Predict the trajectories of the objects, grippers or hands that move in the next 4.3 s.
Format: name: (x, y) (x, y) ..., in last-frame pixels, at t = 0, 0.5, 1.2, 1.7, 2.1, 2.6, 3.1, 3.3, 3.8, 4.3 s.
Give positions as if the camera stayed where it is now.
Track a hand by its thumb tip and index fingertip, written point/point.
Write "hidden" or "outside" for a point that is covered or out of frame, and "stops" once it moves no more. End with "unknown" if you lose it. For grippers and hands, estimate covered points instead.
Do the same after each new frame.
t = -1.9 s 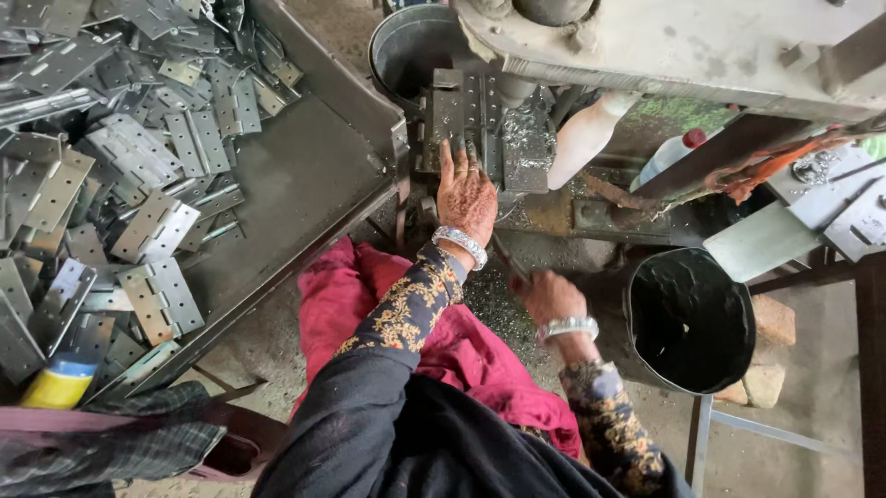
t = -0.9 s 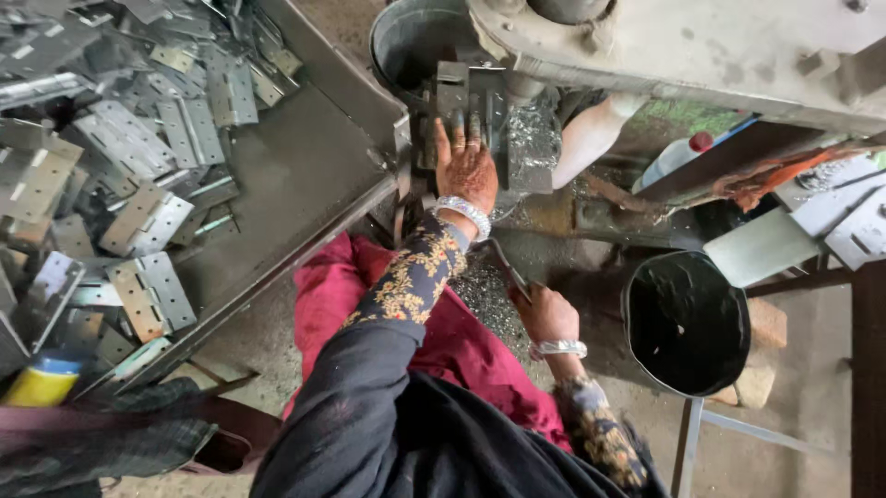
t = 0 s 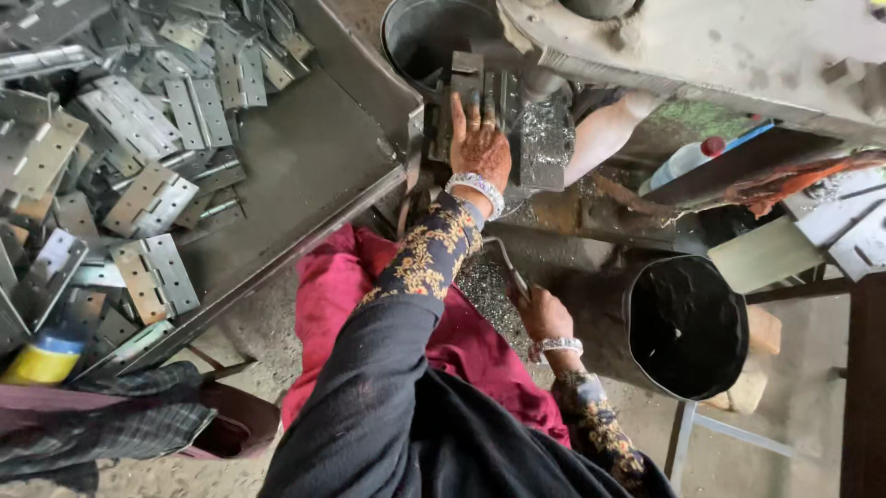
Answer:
bent metal lever handle: (512, 271) (526, 264) (523, 261) (524, 259) (524, 258) (515, 279) (515, 266) (514, 279) (524, 270) (530, 260)
steel hinge with holes: (491, 104) (532, 140) (503, 116) (510, 134) (496, 164) (489, 153) (495, 131) (492, 118) (510, 102) (362, 184)
left hand: (503, 144)/(498, 131) (542, 191)/(544, 178) (517, 165)/(508, 148) (518, 176)/(513, 146) (514, 193)/(495, 183) (505, 178)/(493, 159) (496, 160)/(496, 134) (502, 153)/(501, 124) (507, 150)/(502, 136) (364, 204)/(363, 196)
right hand: (519, 301)/(534, 302) (528, 276)/(550, 273) (529, 275)/(547, 268) (526, 274)/(546, 270) (527, 276)/(547, 270) (520, 296)/(538, 301) (522, 300)/(542, 303) (520, 294)/(537, 299) (524, 293)/(539, 299) (558, 264)/(570, 269)

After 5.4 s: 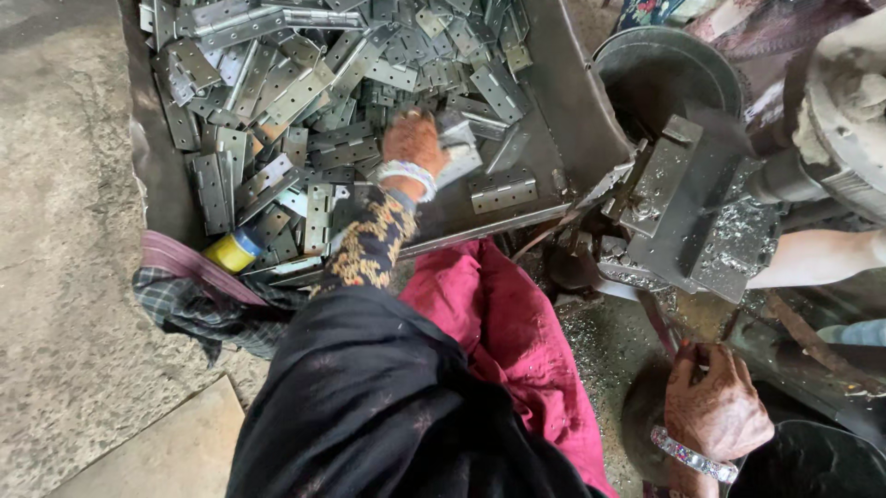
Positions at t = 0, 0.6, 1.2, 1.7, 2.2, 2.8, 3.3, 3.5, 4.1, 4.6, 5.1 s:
bent metal lever handle: (659, 324) (641, 345) (633, 338) (634, 337) (633, 333) (615, 345) (619, 348) (618, 336) (639, 328) (633, 333) (622, 344)
steel hinge with holes: (446, 131) (447, 149) (619, 110) (652, 246) (661, 223) (665, 207) (679, 190) (679, 174) (637, 258) (644, 254) (660, 219)
brownish steel hinge: (450, 163) (469, 180) stops
left hand: (455, 153)/(425, 122) (446, 161)/(440, 151) (590, 156)/(615, 124) (623, 272)/(660, 242) (659, 252)/(652, 229) (672, 240)/(667, 211) (669, 228)/(664, 210) (670, 215)/(664, 197) (631, 263)/(639, 254) (636, 268)/(628, 256) (663, 248)/(654, 224)
right hand: (689, 345)/(698, 358) (635, 374)/(653, 373) (620, 374)/(640, 362) (615, 371)/(648, 349) (624, 361)/(651, 357) (622, 367)/(630, 378) (620, 366)/(627, 379) (615, 366)/(628, 381) (668, 347)/(694, 333) (632, 350)/(654, 356) (613, 365)/(627, 373)

